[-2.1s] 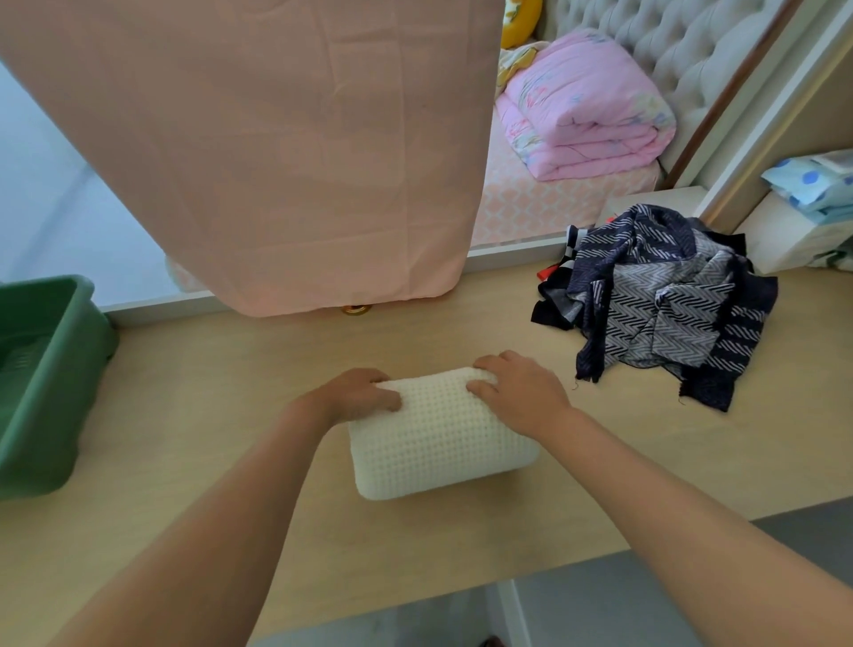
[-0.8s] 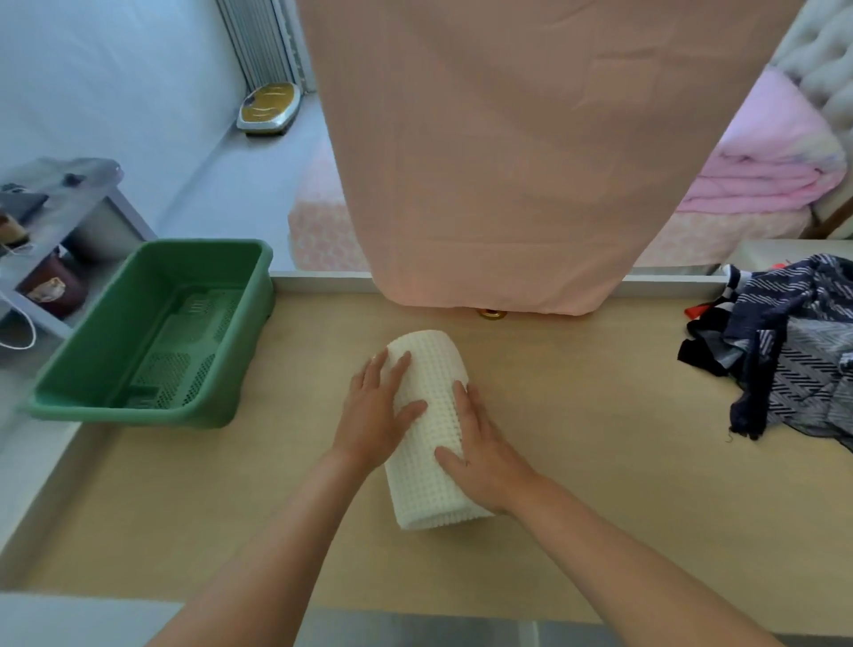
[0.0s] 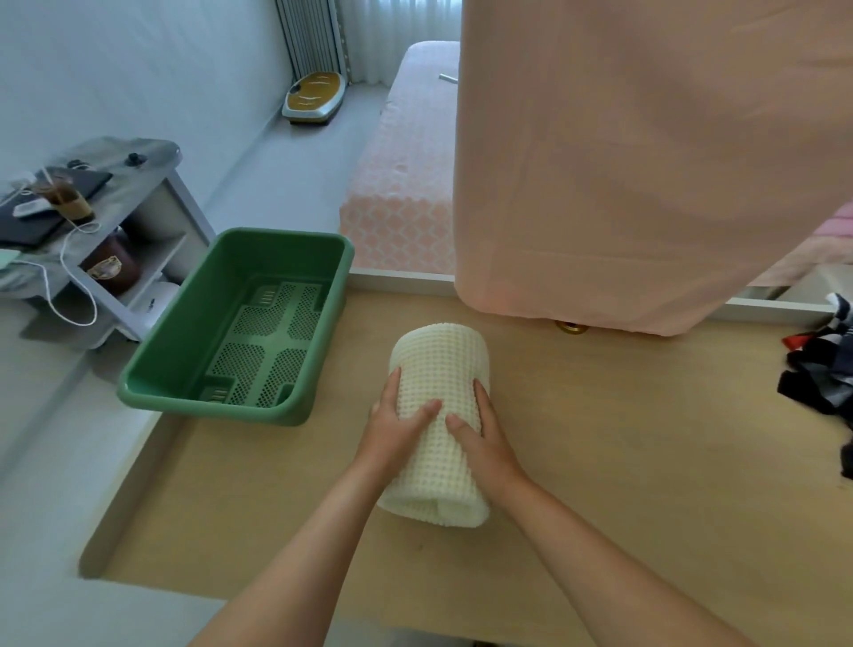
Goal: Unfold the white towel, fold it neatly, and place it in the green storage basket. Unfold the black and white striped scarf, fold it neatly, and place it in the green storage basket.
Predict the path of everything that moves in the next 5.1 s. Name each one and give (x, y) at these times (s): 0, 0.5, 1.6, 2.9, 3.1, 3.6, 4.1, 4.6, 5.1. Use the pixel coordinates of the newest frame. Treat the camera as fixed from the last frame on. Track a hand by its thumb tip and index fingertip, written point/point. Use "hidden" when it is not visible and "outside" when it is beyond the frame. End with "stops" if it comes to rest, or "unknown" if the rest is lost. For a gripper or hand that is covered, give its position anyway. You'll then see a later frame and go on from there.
white waffle-knit towel: (437, 424) (314, 298) (263, 353) (287, 360) (289, 360) (286, 330) stops
black and white striped herringbone scarf: (840, 374) (840, 374) (840, 374) (840, 374) (840, 374) (840, 374) (840, 374) (840, 374) (840, 425)
left hand: (441, 398)/(400, 361) (270, 254)/(253, 224) (208, 346)/(203, 307) (250, 353)/(244, 299) (248, 369)/(246, 306) (375, 297)/(380, 277) (771, 366)/(755, 355) outside outside
right hand: (445, 412)/(471, 376) (286, 286)/(324, 234) (219, 355)/(228, 305) (254, 341)/(264, 290) (255, 344)/(266, 296) (420, 302)/(431, 289) (809, 398)/(799, 379) outside outside

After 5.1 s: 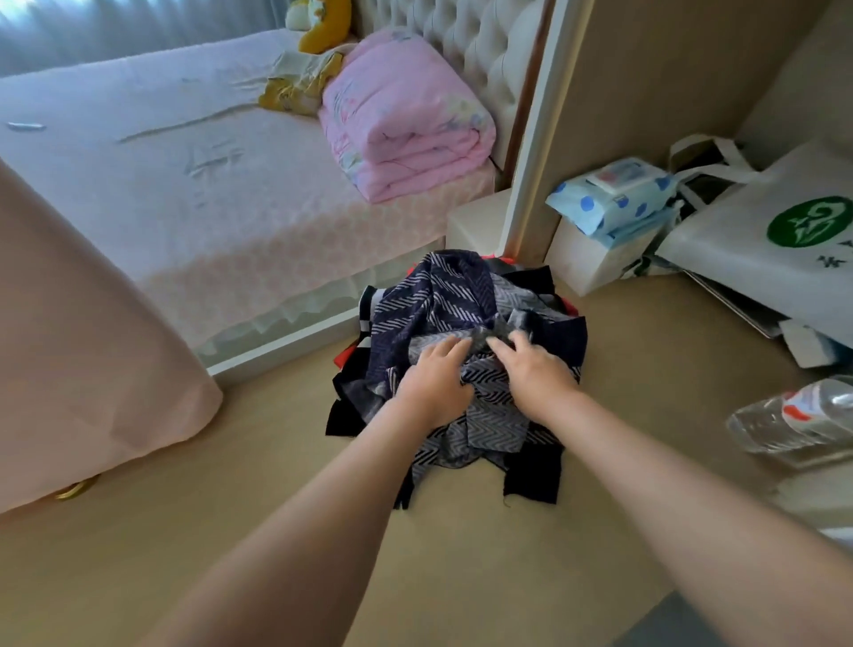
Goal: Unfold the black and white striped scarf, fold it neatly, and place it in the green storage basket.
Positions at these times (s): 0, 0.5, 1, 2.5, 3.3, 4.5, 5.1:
black and white striped herringbone scarf: (473, 374) (470, 369) (394, 416) (251, 569) (271, 525) (254, 551) (204, 585)
left hand: (469, 384)/(469, 334) (464, 387)/(456, 391) (262, 481)/(299, 466) outside outside/(163, 588) outside/(135, 608) outside
right hand: (526, 376)/(495, 335) (488, 387)/(484, 358) (375, 449)/(378, 452) outside (244, 535)/(243, 495) (223, 547)/(203, 521) outside

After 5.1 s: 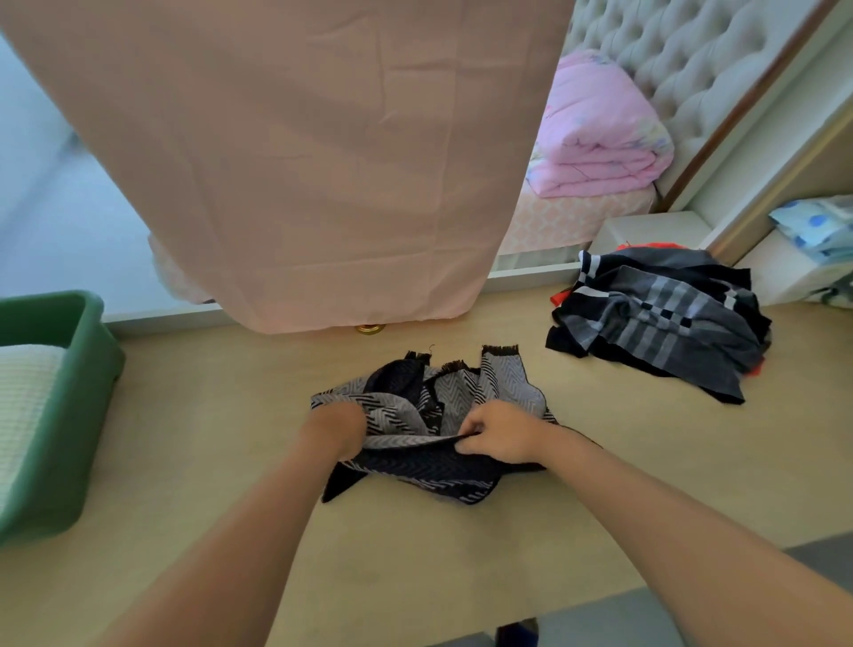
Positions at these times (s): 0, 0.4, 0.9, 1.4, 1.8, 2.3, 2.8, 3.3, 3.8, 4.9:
black and white striped herringbone scarf: (429, 427) (444, 463) (430, 448) (470, 495) (498, 474) (509, 464) (504, 489) (506, 443) (497, 405) (527, 433)
left hand: (346, 429)/(347, 443) (427, 467)/(438, 470) (408, 481)/(408, 470) (470, 488)/(473, 462) (482, 452)/(480, 453) (504, 438)/(500, 430) (508, 444)/(502, 455) (489, 373)/(486, 387) (518, 461)/(512, 436) (380, 446)/(381, 421)
right hand: (453, 445)/(458, 443) (506, 468)/(487, 463) (541, 456)/(519, 446) (565, 460)/(531, 426) (627, 395)/(605, 382) (573, 423)/(537, 394) (549, 441)/(523, 420) (572, 374)/(571, 368) (562, 478)/(545, 447) (444, 424)/(421, 391)

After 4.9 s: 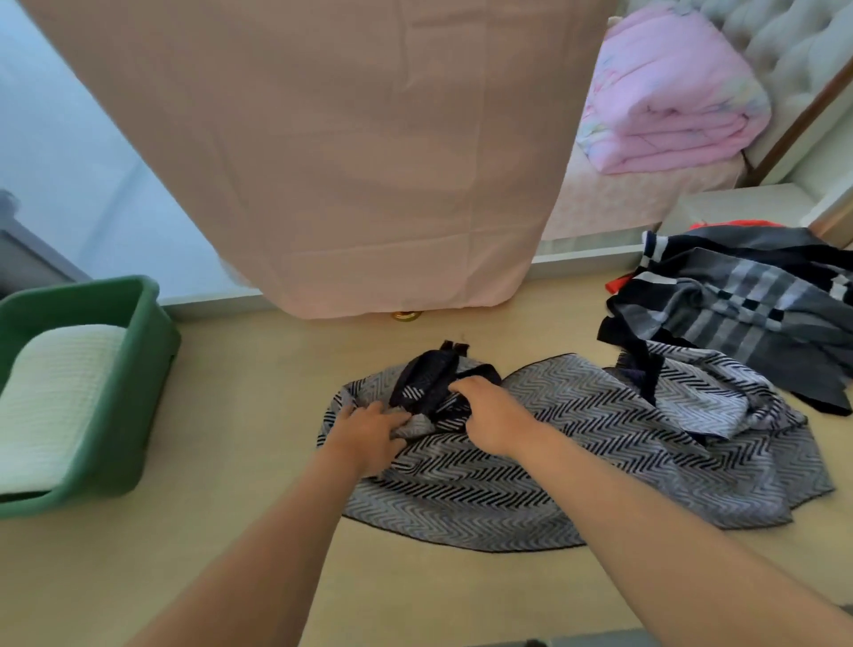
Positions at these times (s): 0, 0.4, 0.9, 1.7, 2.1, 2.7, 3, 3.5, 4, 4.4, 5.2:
black and white striped herringbone scarf: (566, 434) (533, 455) (519, 446) (485, 448) (499, 412) (503, 420) (501, 417) (500, 419) (478, 463) (478, 463) (555, 435)
left hand: (406, 437)/(409, 411) (382, 433)/(402, 382) (269, 390)/(267, 376) (292, 362)/(299, 364) (306, 404)/(317, 402) (333, 433)/(333, 396) (347, 442)/(354, 398) (330, 423)/(335, 422) (400, 418)/(383, 434) (556, 426)/(569, 394) (675, 368)/(664, 350)
right hand: (474, 418)/(451, 382) (440, 433)/(401, 416) (420, 440)/(403, 422) (427, 346)/(427, 346) (392, 421)/(380, 385) (402, 449)/(404, 449) (414, 449)/(410, 446) (399, 432)/(399, 437) (451, 430)/(438, 435) (639, 440)/(624, 413) (769, 394)/(763, 390)

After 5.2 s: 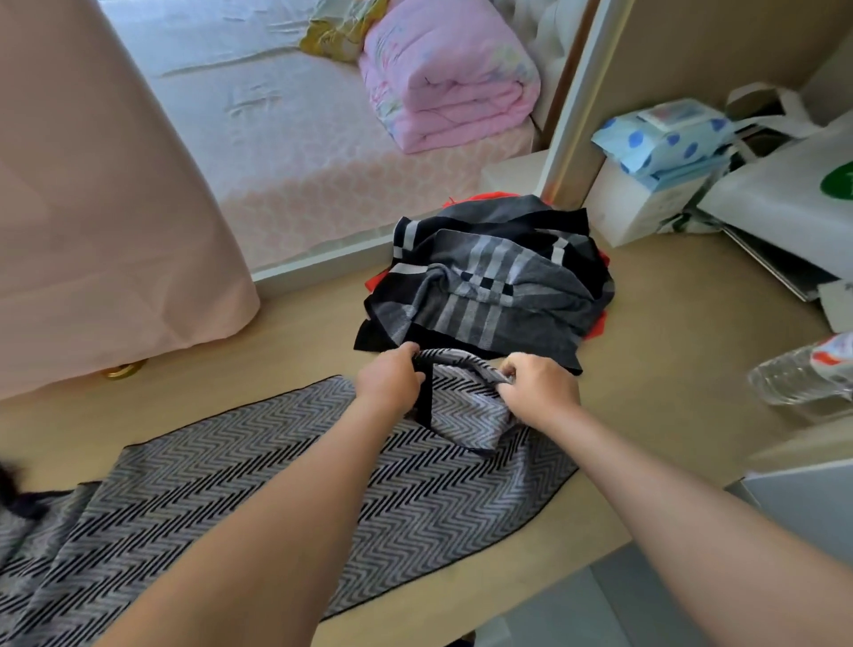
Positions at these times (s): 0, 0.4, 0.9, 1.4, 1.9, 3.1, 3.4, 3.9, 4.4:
black and white striped herringbone scarf: (280, 487) (268, 475) (232, 507) (279, 479) (295, 475) (264, 508) (147, 555) (4, 617) outside
left hand: (419, 368)/(414, 349) (427, 281)/(435, 277) (402, 338)/(410, 338) (442, 374)/(451, 344) (423, 361)/(424, 363) (36, 544)/(52, 499) outside outside outside
right hand: (503, 376)/(501, 371) (512, 361)/(518, 353) (466, 384)/(463, 314) (585, 324)/(620, 291) (518, 367)/(514, 358) (109, 537)/(100, 490) outside outside outside

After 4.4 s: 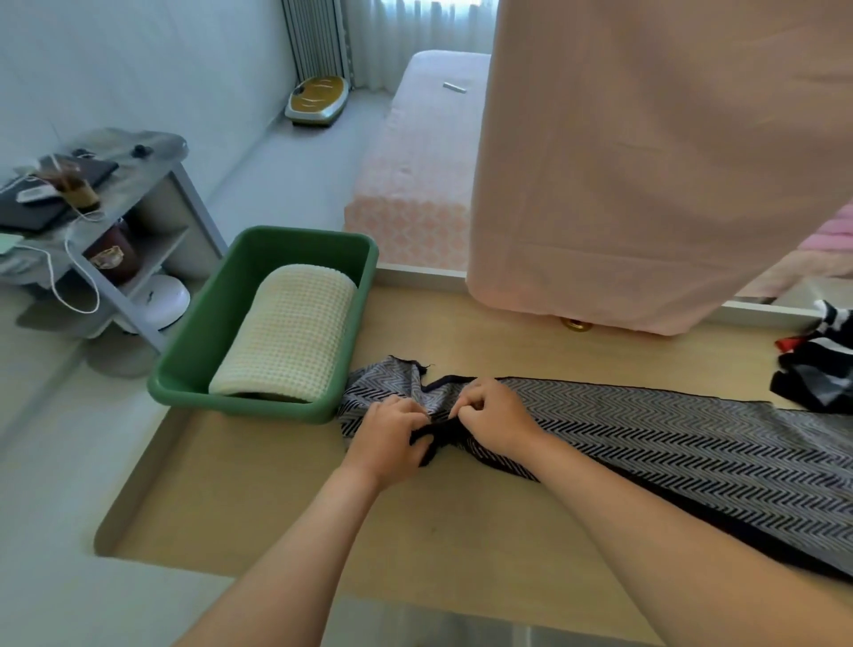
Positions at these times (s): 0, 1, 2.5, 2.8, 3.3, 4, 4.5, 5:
black and white striped herringbone scarf: (600, 440) (582, 474) (730, 491) (730, 487) (759, 481) (697, 488) (673, 467) (667, 463)
left hand: (430, 436)/(432, 430) (393, 446)/(395, 432) (574, 455)/(575, 449) (568, 536)/(568, 492) (576, 511)/(569, 518) (509, 387)/(503, 380) (478, 359)/(465, 359) (491, 420)/(486, 384)
right hand: (465, 409)/(449, 422) (394, 421)/(398, 410) (702, 442)/(737, 405) (652, 496)/(617, 469) (707, 504)/(728, 517) (633, 414)/(626, 409) (650, 389)/(644, 371) (575, 426)/(568, 386)

